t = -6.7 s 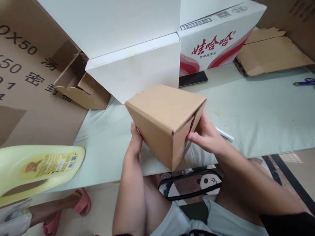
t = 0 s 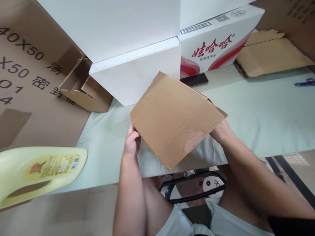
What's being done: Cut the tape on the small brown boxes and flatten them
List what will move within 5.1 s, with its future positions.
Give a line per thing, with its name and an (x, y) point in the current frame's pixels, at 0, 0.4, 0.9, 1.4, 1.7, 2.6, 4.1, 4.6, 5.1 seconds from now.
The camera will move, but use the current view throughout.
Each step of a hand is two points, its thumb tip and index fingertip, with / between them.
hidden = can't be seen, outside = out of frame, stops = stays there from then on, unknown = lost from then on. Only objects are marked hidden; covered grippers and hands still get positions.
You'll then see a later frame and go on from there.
small brown cardboard box: (174, 119) (175, 120) (178, 119) (173, 117) (170, 117) (160, 125) (166, 136) outside (291, 32)
left hand: (140, 135)/(142, 123) (141, 134)/(143, 122) (145, 135)/(143, 119) (140, 127)/(137, 117) (128, 127)/(136, 117) (120, 125)/(126, 120) (126, 127)/(131, 125) (137, 123)/(133, 132) (136, 121)/(131, 133)
right hand: (199, 113)/(197, 113) (197, 114)/(194, 109) (199, 111)/(197, 103) (192, 123)/(193, 108) (189, 127)/(187, 109) (199, 115)/(196, 105) (204, 126)/(200, 123) outside (269, 72)/(257, 84)

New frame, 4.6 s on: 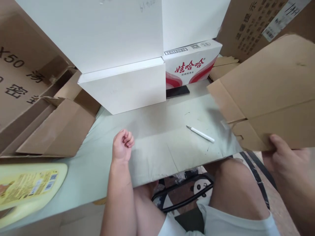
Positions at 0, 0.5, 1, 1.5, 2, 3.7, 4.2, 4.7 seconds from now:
small brown cardboard box: (268, 98) (242, 61) (233, 71) stops
small brown cardboard box: (52, 128) (52, 128) (52, 128) (65, 131) (151, 128) (161, 131) (143, 123) (127, 116)
left hand: (128, 131)/(124, 140) (127, 128)/(122, 141) (94, 139)/(95, 155) (49, 160)/(57, 177) (72, 163)/(75, 173) (126, 131)/(136, 128) unknown
right hand: (266, 135)/(280, 136) (231, 87)/(224, 95) (126, 129)/(124, 131) (65, 136)/(62, 141) (148, 137)/(147, 144) (190, 117)/(182, 110) (189, 128)/(191, 123) (189, 125)/(191, 119)

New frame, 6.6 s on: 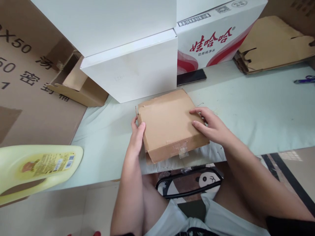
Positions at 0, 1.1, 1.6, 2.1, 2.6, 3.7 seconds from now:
small brown cardboard box: (171, 125) (171, 125) (171, 125) (171, 125) (165, 123) (176, 140)
left hand: (144, 121)/(137, 117) (143, 121)/(138, 117) (143, 121)/(138, 117) (143, 121)/(138, 117) (136, 123)/(133, 113) (144, 138)/(147, 117)
right hand: (192, 122)/(189, 114) (191, 122)/(188, 114) (191, 122)/(188, 114) (191, 122)/(188, 114) (188, 125)/(188, 111) (212, 127)/(201, 102)

